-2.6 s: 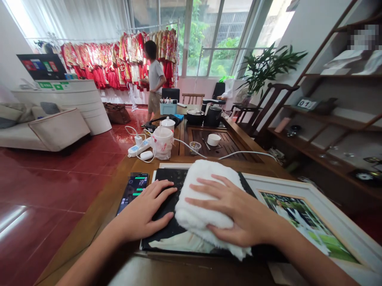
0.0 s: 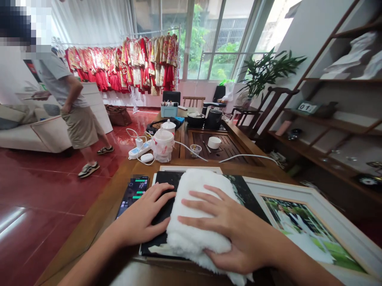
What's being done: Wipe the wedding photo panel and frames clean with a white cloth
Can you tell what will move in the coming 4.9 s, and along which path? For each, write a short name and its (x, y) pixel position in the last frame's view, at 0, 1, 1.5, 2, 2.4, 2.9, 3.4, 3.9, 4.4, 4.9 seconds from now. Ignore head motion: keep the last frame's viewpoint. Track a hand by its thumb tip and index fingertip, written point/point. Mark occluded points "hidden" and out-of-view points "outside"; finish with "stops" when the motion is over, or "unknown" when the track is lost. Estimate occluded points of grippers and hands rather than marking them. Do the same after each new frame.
white fluffy cloth: (206, 220) (212, 211) (211, 212) stops
left hand: (170, 219)/(182, 196) (158, 203)/(165, 188) (125, 214)/(117, 203) (126, 213)/(118, 205) (128, 213)/(117, 209) (135, 211)/(126, 203) (136, 210)/(123, 204) (137, 212)/(124, 201) (137, 209)/(125, 203) (130, 210)/(122, 203)
right hand: (213, 249)/(180, 220) (216, 235)/(188, 207) (214, 234)/(187, 207) unknown

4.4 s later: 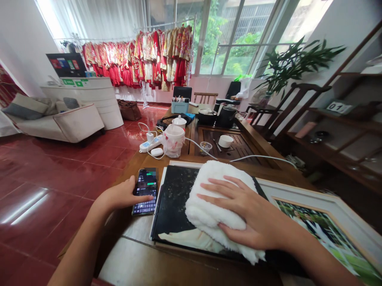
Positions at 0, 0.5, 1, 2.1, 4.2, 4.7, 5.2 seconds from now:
left hand: (151, 197)/(139, 191) (144, 197)/(137, 191) (147, 197)/(138, 191) (152, 203)/(141, 188) (146, 181)/(142, 171) (156, 187)/(151, 164) (144, 210)/(144, 167)

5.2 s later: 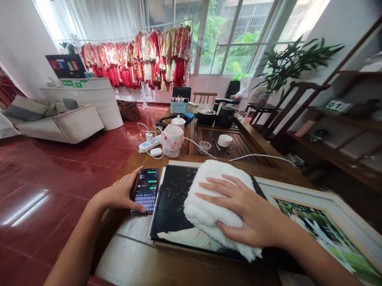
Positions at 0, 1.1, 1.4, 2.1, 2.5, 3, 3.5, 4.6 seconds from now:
white fluffy cloth: hidden hidden (225, 206) (235, 200) (237, 195) (233, 198) (224, 211) (226, 206)
left hand: (142, 210)/(142, 167) (146, 189)/(145, 166) (159, 178)/(162, 165) (192, 207)/(193, 182) (191, 211)/(192, 182) (194, 228)/(190, 182) stops

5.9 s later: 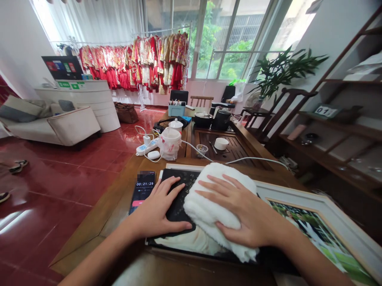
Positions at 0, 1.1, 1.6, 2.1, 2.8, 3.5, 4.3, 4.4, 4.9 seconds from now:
white fluffy cloth: (221, 207) (230, 196) (228, 198) (221, 209) (222, 207) (219, 208) (218, 208) (223, 201) (218, 213)
right hand: (222, 224)/(197, 193) (222, 208)/(206, 181) (221, 213)/(204, 183) (220, 230)/(196, 197) (221, 225)/(197, 195) (219, 230)/(194, 199) (220, 228)/(195, 197) (222, 219)/(200, 189) (219, 237)/(192, 204)

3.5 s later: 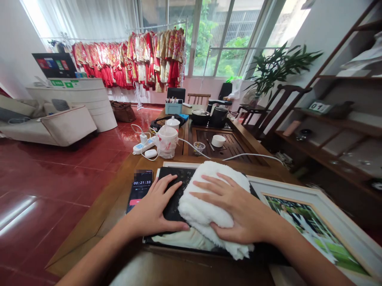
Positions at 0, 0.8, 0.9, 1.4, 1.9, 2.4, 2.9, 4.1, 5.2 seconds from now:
white fluffy cloth: (215, 205) (214, 204) (218, 198) (214, 210) (222, 194) (227, 189) (220, 198) (215, 208) (215, 209)
right hand: (215, 226)/(190, 197) (215, 224)/(191, 195) (218, 215)/(196, 187) (214, 233)/(188, 202) (219, 211)/(198, 183) (221, 201)/(206, 176) (219, 216)/(196, 189) (223, 232)/(192, 205) (219, 235)/(190, 206)

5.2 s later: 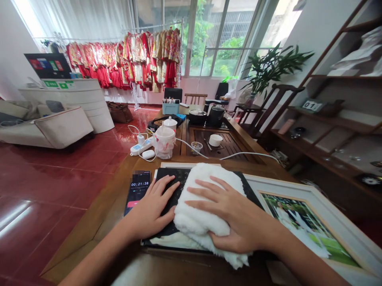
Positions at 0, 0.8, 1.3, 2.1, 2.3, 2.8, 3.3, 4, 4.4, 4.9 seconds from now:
white fluffy cloth: (211, 211) (213, 207) (211, 212) (210, 216) (217, 200) (208, 218) (218, 199) (217, 199) (214, 204) (207, 215)
right hand: (215, 236)/(186, 208) (217, 228)/(188, 201) (218, 237)/(185, 209) (221, 245)/(184, 215) (221, 217)/(194, 194) (221, 247)/(182, 218) (220, 217)/(195, 192) (219, 217)/(194, 193) (219, 222)/(192, 196) (216, 241)/(182, 211)

